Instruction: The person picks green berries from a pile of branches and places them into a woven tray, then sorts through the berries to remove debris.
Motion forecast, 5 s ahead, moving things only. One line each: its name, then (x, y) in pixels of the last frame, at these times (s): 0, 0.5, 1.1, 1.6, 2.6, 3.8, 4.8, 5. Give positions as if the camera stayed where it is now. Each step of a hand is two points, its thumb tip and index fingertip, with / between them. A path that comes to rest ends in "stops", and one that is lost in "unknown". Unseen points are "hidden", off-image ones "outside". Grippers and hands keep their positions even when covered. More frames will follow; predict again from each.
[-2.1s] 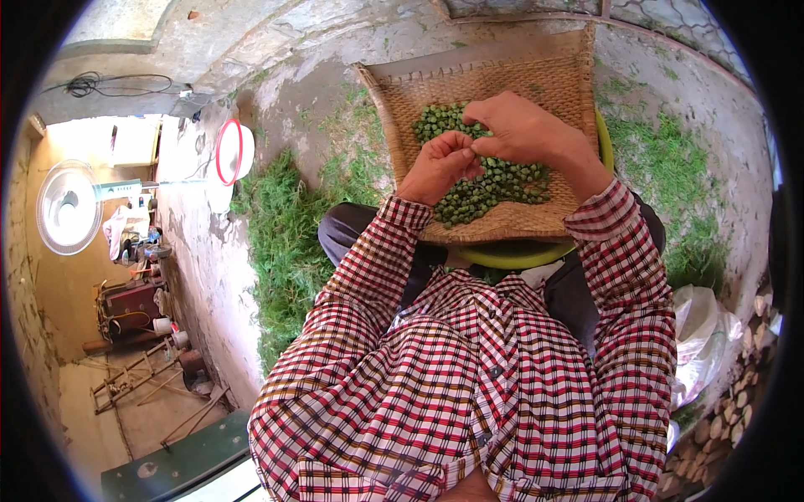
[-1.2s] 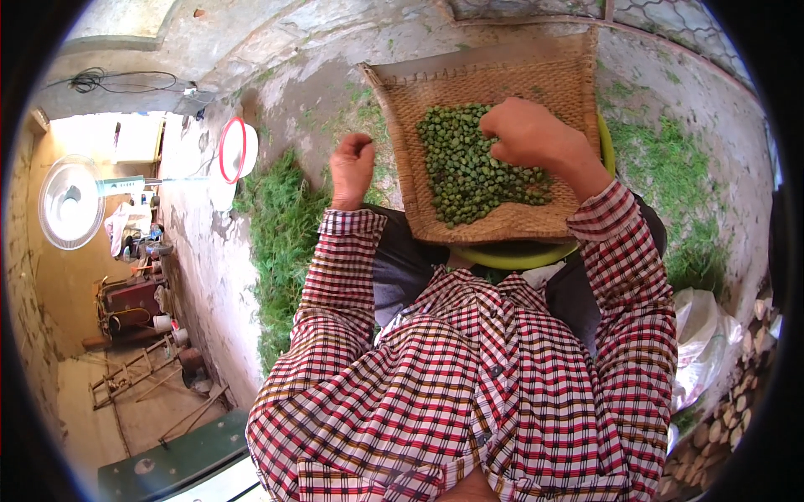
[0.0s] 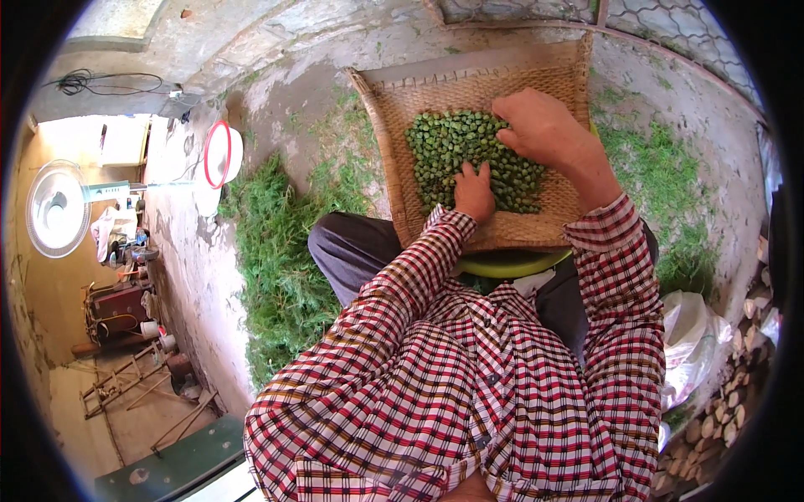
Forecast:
pile of green berries: (471, 158) (475, 161) (476, 159) (483, 162) (480, 166) (476, 163) (482, 172) (482, 172)
left hand: (484, 192)/(481, 163) (485, 189)/(486, 177) (477, 182)/(487, 174) (465, 170)/(467, 169) (468, 182)/(468, 182) (473, 192)/(466, 193) (465, 175)/(464, 181) (464, 170)/(463, 172)

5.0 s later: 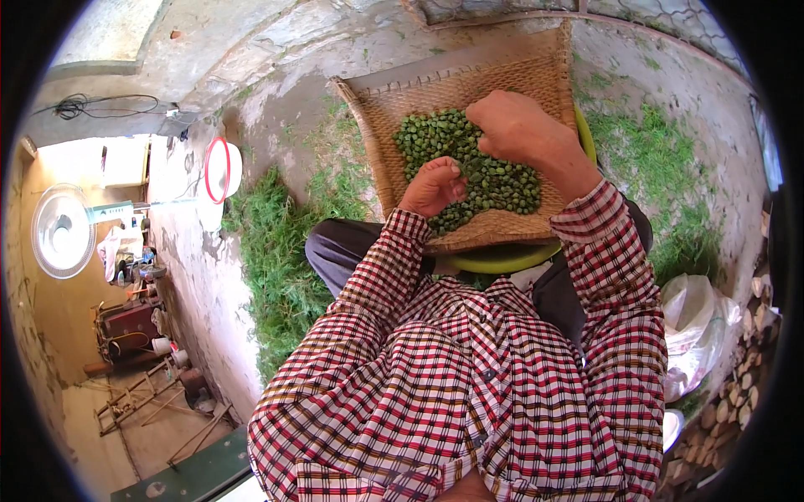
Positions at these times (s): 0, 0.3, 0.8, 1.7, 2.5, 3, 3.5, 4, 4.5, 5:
left hand: (456, 168)/(455, 170) (445, 148)/(451, 144) (431, 161)/(428, 157) (444, 195)/(436, 177) (518, 198)/(501, 170) (463, 185)/(460, 181) (486, 193)/(482, 185) (469, 184)/(468, 188) (475, 183)/(475, 179) (452, 176)/(452, 172)
right hand: (493, 137)/(494, 126) (474, 155)/(464, 137) (495, 127)/(491, 126) (493, 131)/(496, 126) (490, 130)/(494, 122) (494, 125)/(496, 117) (490, 124)/(491, 114) (493, 124)/(497, 116) (492, 125)/(496, 115) (472, 176)/(466, 165)

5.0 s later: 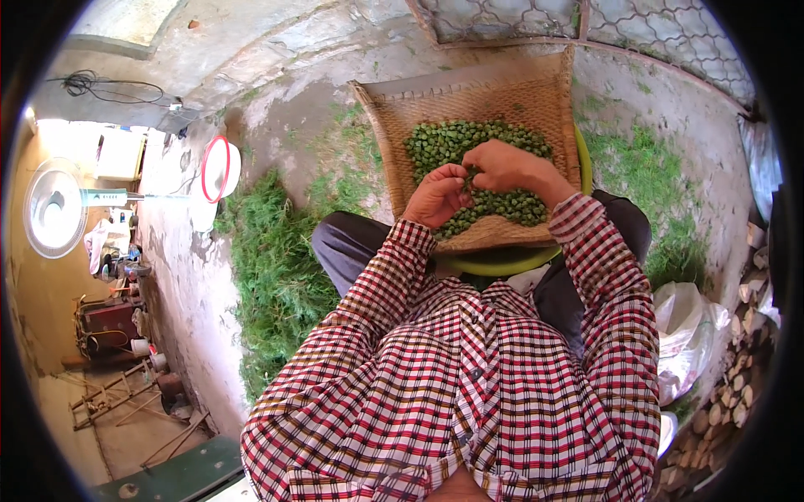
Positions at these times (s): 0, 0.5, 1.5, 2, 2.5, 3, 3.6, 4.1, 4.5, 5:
pile of green berries: (477, 166) (477, 166) (477, 166) (482, 165) (493, 162) stops
left hand: (461, 180)/(462, 175) (450, 197)/(454, 192) (372, 109)/(371, 103) (343, 96)/(352, 89) (355, 100)/(364, 95) (372, 102)/(380, 97) (357, 115)/(365, 110) (364, 115)/(371, 111) (372, 116)/(380, 113) (385, 111)/(390, 106)
right hand: (480, 180)/(474, 171) (478, 196)/(475, 194) (540, 198)/(538, 191) (526, 196)/(530, 187) (525, 198)/(530, 200) (545, 200)/(549, 204) (534, 194)/(537, 198) (528, 190)/(531, 194) (570, 178)/(571, 179) (631, 183)/(631, 187)

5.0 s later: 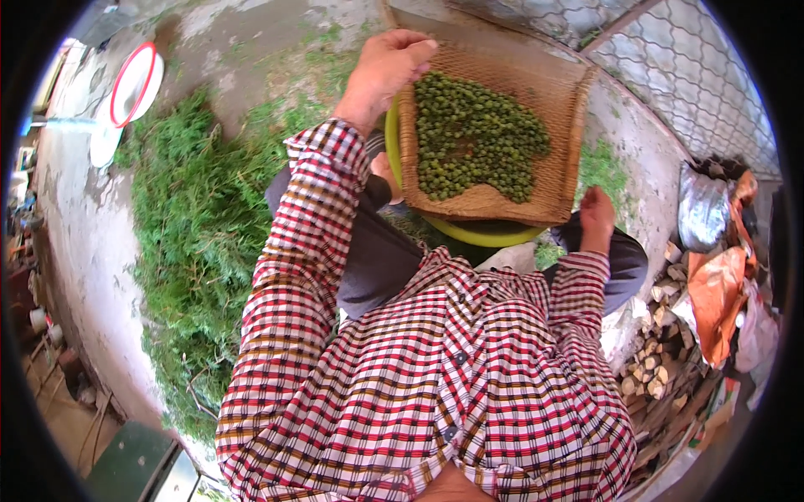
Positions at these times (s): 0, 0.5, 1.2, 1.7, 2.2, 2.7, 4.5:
left hand: (436, 45)/(433, 42) (449, 50)/(445, 48) (425, 64)/(422, 68) (454, 96)/(447, 96) (464, 94)/(458, 94) (463, 92)/(456, 94) (417, 100)/(410, 104)
right hand: (594, 187)/(594, 190) (533, 182)/(535, 177) (506, 185)/(510, 187) (498, 188)/(505, 184) (497, 195)/(503, 189) (498, 194)/(503, 191) (479, 161)/(485, 173)

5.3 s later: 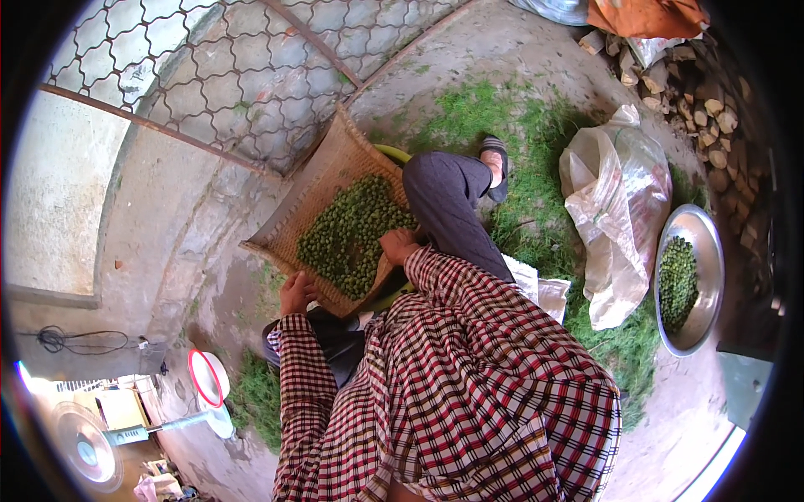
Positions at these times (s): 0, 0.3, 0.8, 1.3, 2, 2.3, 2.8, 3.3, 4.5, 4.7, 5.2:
pile of green berries: (353, 232) (353, 232) (353, 232) (353, 232) (353, 232) (353, 232) (353, 232) (353, 232) (351, 238) (346, 240) (333, 247)
left hand: (302, 272)/(307, 272) (302, 271)/(306, 272) (304, 270)/(307, 273) (304, 271)/(308, 271) (309, 266)/(314, 265) (308, 265)/(312, 263) (278, 251)/(285, 246) (291, 246)/(279, 233) (300, 260)/(292, 253) stops
right hand: (401, 230)/(406, 237) (401, 231)/(409, 238) (402, 232)/(400, 226) (392, 240)/(396, 247) (394, 246)/(398, 250) (399, 244)/(403, 248) (403, 245)/(410, 244) (397, 226)/(401, 222) (391, 197)/(395, 195) (379, 198)/(373, 192) (389, 196)/(394, 197)

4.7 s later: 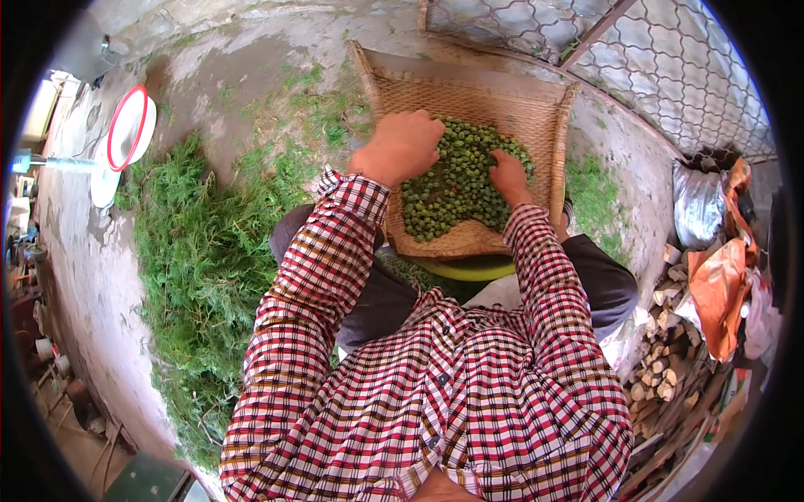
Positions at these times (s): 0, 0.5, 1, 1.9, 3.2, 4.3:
left hand: (432, 152)/(426, 135) (428, 154)/(423, 139) (423, 157)/(419, 142) (412, 154)/(411, 142) (414, 158)/(410, 147) (438, 195)/(444, 185)
right hand: (494, 165)/(493, 154) (506, 176)/(507, 180) (569, 189)/(566, 191) (503, 202)/(506, 200) (525, 200)/(530, 206) (544, 194)/(537, 194)

